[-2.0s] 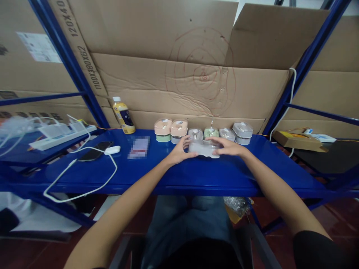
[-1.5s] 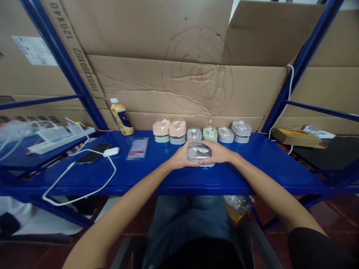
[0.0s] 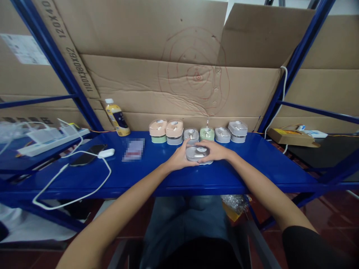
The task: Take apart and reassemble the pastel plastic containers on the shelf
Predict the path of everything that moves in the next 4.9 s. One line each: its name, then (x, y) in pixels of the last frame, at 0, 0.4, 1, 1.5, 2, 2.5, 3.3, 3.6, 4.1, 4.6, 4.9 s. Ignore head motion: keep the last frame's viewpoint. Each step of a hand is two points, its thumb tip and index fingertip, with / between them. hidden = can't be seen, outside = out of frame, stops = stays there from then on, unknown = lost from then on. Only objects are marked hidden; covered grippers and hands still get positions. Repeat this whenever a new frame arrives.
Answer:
grey plastic container with clear lid: (197, 153) (199, 151) (221, 128) stops
grey plastic container with clear lid: (191, 135) (191, 135) (191, 136) (194, 151) (193, 152) (186, 135) (193, 153) (192, 153) (188, 150) (195, 135) (194, 135)
left hand: (199, 165)/(192, 139) (196, 159)/(190, 139) (199, 148)/(198, 135) (197, 159)/(190, 146) (194, 167)/(191, 140) (184, 144)/(185, 138) (195, 165)/(188, 140) (195, 166)/(188, 140) (186, 161)/(186, 145) (194, 141)/(196, 134) (185, 132)/(177, 122)
right hand: (199, 163)/(192, 145) (203, 160)/(198, 142) (213, 127)/(226, 123) (198, 144)/(199, 134) (193, 159)/(192, 139) (208, 136)/(208, 130) (193, 162)/(189, 143) (193, 162)/(187, 144) (196, 153)/(193, 140) (209, 135)/(209, 133) (208, 135)/(208, 134)

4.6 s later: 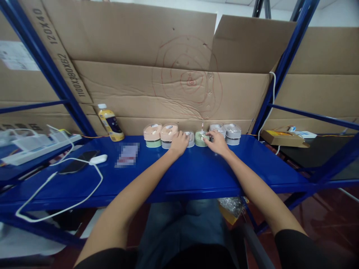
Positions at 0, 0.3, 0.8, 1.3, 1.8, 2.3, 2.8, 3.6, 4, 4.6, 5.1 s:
pink plastic container with clear lid: (169, 132) (171, 132) (174, 128) (192, 157) (191, 157) (190, 153) (191, 156) (191, 129) (203, 131) stops
pink plastic container with clear lid: (153, 132) (153, 132) (153, 132) (153, 132) (153, 132) (153, 132) (153, 132) (153, 132) (153, 132) (156, 131) (183, 139)
left hand: (189, 144)/(191, 137) (180, 136)/(172, 126) (179, 135)/(174, 125) (190, 169)/(195, 149) (189, 164)/(193, 156) (187, 159)/(187, 147) (194, 168)/(186, 144) (195, 136)/(184, 126) (210, 129)/(199, 128) (165, 133)/(149, 125) (182, 149)/(179, 131)
right hand: (204, 139)/(204, 137) (203, 138)/(203, 137) (206, 136)/(206, 135) (191, 168)/(186, 147) (202, 141)/(204, 131) (200, 142)/(201, 132) (192, 167)/(186, 148) (210, 132)/(210, 132) (219, 123)/(216, 130) (217, 125)/(214, 133) (199, 147)/(200, 132)

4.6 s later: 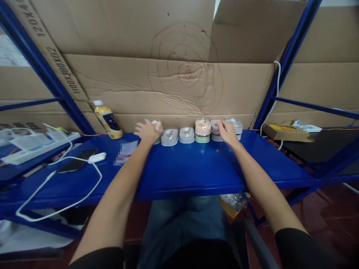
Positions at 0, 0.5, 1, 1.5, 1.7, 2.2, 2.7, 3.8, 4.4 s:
pink plastic container with clear lid: (155, 128) (182, 135) (190, 154) (186, 149) (187, 151) (186, 151) (189, 152) (188, 155) (180, 127)
left hand: (164, 130)/(147, 121) (182, 145)/(178, 127) (189, 165)/(190, 145) (185, 154)/(188, 151) (186, 156)/(189, 152) (186, 157)/(187, 148) (192, 165)/(186, 138) (191, 168)/(189, 146) (185, 133)/(171, 126)
right hand: (217, 119)/(215, 129) (199, 143)/(200, 128) (195, 150)/(194, 136) (203, 137)/(204, 127) (203, 136)/(205, 126) (198, 147)/(197, 131) (190, 161)/(183, 143) (190, 166)/(183, 146) (207, 126)/(208, 120)

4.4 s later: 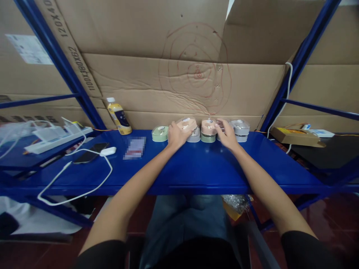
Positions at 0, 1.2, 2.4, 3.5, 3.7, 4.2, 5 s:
grey plastic container with clear lid: hidden (187, 154) (190, 146) (173, 146) (175, 136) stops
green plastic container with clear lid: (160, 134) (160, 134) (160, 134) (160, 134) (160, 134) (160, 133) (195, 150)
left hand: (191, 132)/(177, 124) (187, 166)/(189, 153) (188, 154)/(190, 146) (173, 154)/(172, 145) (172, 141)/(175, 135) (168, 142)/(164, 131) (197, 162)/(196, 138)
right hand: (214, 126)/(214, 120) (196, 157)/(194, 138) (204, 140)/(205, 128) (192, 150)/(192, 139) (196, 147)/(195, 139) (196, 147)/(196, 141) (195, 158)/(192, 141)

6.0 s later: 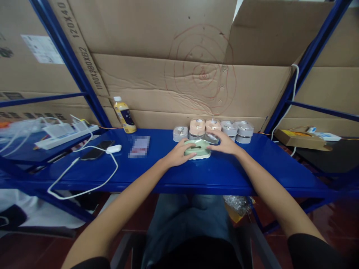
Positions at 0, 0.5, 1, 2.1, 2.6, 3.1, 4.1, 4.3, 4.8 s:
grey plastic container with clear lid: (229, 128) (229, 128) (229, 128) (229, 128) (229, 128) (218, 126) (212, 127) stops
grey plastic container with clear lid: (196, 137) (196, 137) (196, 137) (196, 137) (196, 137) (186, 137) (180, 137) stops
pink plastic container with clear lid: (213, 126) (213, 126) (213, 126) (213, 126) (213, 126) (202, 126) (197, 126) stops
pink plastic container with clear lid: (197, 126) (197, 126) (197, 126) (197, 126) (197, 126) (187, 126) (181, 125) stops
grey plastic container with clear lid: (180, 133) (180, 133) (180, 133) (180, 133) (180, 133) (174, 136) (165, 136) stops
green plastic container with clear lid: (197, 148) (199, 150) (200, 152) (193, 142) (180, 124) (172, 126) (165, 125) stops
grey plastic container with clear lid: (245, 128) (245, 128) (245, 128) (245, 128) (238, 127) (233, 127) (225, 118) (200, 145) (199, 151)
grey plastic container with clear lid: (243, 139) (243, 139) (243, 139) (243, 139) (237, 139) (232, 138) (228, 134) stops
green plastic container with clear lid: (213, 137) (213, 137) (213, 137) (213, 137) (213, 137) (202, 137) (196, 138) stops
grey plastic container with clear lid: (227, 138) (227, 138) (227, 138) (227, 138) (227, 138) (217, 138) (211, 138) stops
left hand: (196, 154)/(196, 145) (201, 162)/(195, 135) (201, 164)/(199, 138) (192, 152)/(186, 133) (184, 125)/(171, 123) (168, 124)/(165, 122) (187, 133)/(183, 123) (197, 155)/(196, 135) (201, 164)/(198, 141)
right hand: (207, 147)/(205, 132) (200, 159)/(193, 141) (200, 159)/(194, 143) (215, 131)/(212, 127) unknown

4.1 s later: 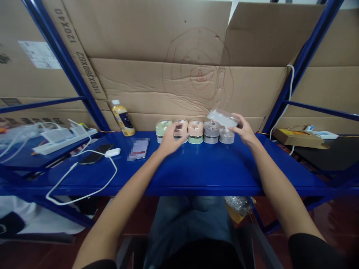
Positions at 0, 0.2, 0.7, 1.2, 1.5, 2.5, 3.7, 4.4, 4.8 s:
grey plastic container with clear lid: (224, 119) (199, 147) (198, 152) (196, 150) (197, 151) (180, 141) (199, 153) (200, 154) (199, 156)
left hand: (186, 135)/(182, 125) (197, 157)/(195, 136) (201, 165)/(197, 143) (195, 155)/(196, 150) (195, 156)/(196, 152) (177, 150)/(174, 144) (199, 166)/(197, 141) (201, 168)/(196, 140) (198, 167)/(198, 145)
right hand: (227, 128)/(231, 116) (211, 155)/(203, 136) (198, 165)/(195, 144) (211, 142)/(212, 132) (211, 141)/(212, 131) (223, 159)/(219, 146) (197, 160)/(194, 143) (199, 161)/(196, 145) (198, 155)/(196, 141)

